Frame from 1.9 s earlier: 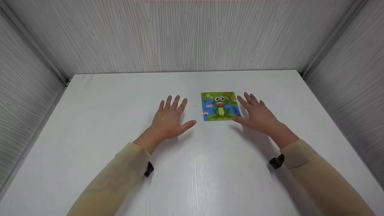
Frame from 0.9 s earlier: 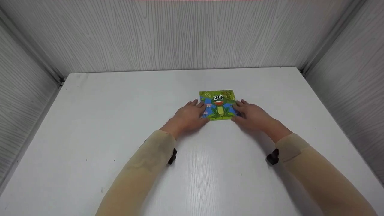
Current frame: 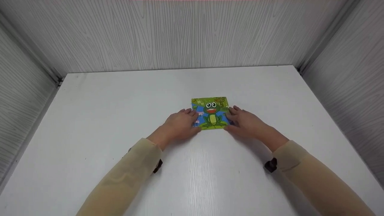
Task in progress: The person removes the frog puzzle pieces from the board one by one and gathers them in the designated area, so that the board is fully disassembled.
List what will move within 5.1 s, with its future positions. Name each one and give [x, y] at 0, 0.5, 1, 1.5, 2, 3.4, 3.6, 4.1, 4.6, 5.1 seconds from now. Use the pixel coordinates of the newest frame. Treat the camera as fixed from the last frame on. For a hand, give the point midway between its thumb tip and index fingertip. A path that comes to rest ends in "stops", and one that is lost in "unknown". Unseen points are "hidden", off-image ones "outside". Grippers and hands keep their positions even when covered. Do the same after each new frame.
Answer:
frog puzzle board: [211, 113] [207, 120] [203, 128] [198, 138] [195, 142] stops
green and brown corner puzzle piece: [221, 103] [218, 109] [214, 116] [209, 125] [207, 129] stops
frog eyes puzzle piece: [211, 104] [207, 111] [203, 118] [198, 127] [195, 131] hidden hidden hidden hidden hidden
green and blue corner puzzle piece: [199, 105] [195, 112] [191, 119] [185, 128] [182, 131] hidden hidden hidden hidden hidden
left hand: [197, 118] [193, 126] [188, 135] [183, 146] [179, 151] [204, 124] [205, 127] stops
right hand: [223, 118] [221, 125] [217, 134] [215, 144] [211, 150] stops

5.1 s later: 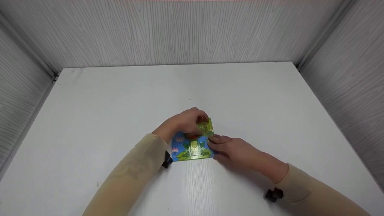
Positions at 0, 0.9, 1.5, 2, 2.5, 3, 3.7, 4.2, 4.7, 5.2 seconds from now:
green and brown corner puzzle piece: [205, 126] [205, 125] [204, 125] [201, 120] [173, 109] [163, 108] stops
left hand: [203, 124] [204, 122] [203, 123] [197, 118] [169, 106] [159, 105] [158, 104] [165, 101] [188, 117] [193, 124]

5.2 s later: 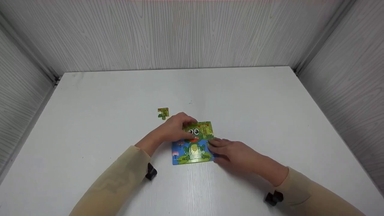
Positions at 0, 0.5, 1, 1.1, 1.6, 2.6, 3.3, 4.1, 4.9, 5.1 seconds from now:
frog eyes puzzle piece: [193, 131] [193, 131] [193, 131] [193, 131] [193, 131] [193, 131] [194, 131] [193, 130] [176, 115] [166, 111]
left hand: [194, 127] [195, 129] [195, 129] [195, 129] [195, 130] [192, 127] [191, 128] [190, 128] [172, 113] [162, 109]

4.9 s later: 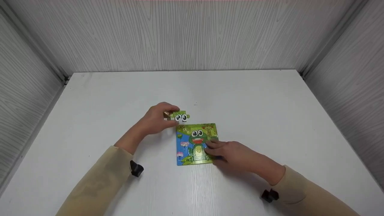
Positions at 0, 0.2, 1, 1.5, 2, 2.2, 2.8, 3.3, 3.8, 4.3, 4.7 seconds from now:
frog eyes puzzle piece: [181, 116] [171, 112] [153, 112] stops
left hand: [178, 114] [167, 110] [149, 109] [147, 109] [147, 110] [147, 111] [147, 110] [147, 104] [174, 112] [185, 126] [186, 131]

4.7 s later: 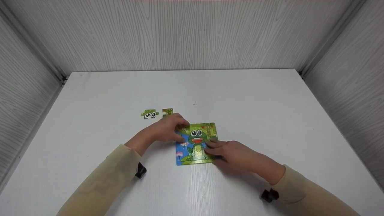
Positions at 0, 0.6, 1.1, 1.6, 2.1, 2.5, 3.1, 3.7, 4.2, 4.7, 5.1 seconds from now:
right hand: [208, 151] [206, 152] [196, 155] stops

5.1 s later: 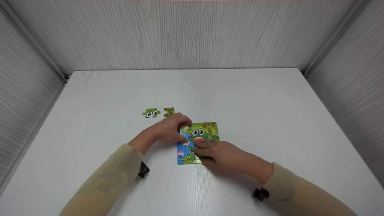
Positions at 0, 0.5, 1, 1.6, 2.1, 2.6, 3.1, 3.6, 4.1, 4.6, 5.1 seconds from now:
green and blue corner puzzle piece: [186, 131] [186, 131] [186, 131] [185, 131] [180, 124] [162, 113] [142, 107] [135, 110] [134, 113] stops
left hand: [187, 130] [187, 130] [187, 131] [186, 130] [180, 123] [161, 112] [141, 106] [132, 108] [131, 110] stops

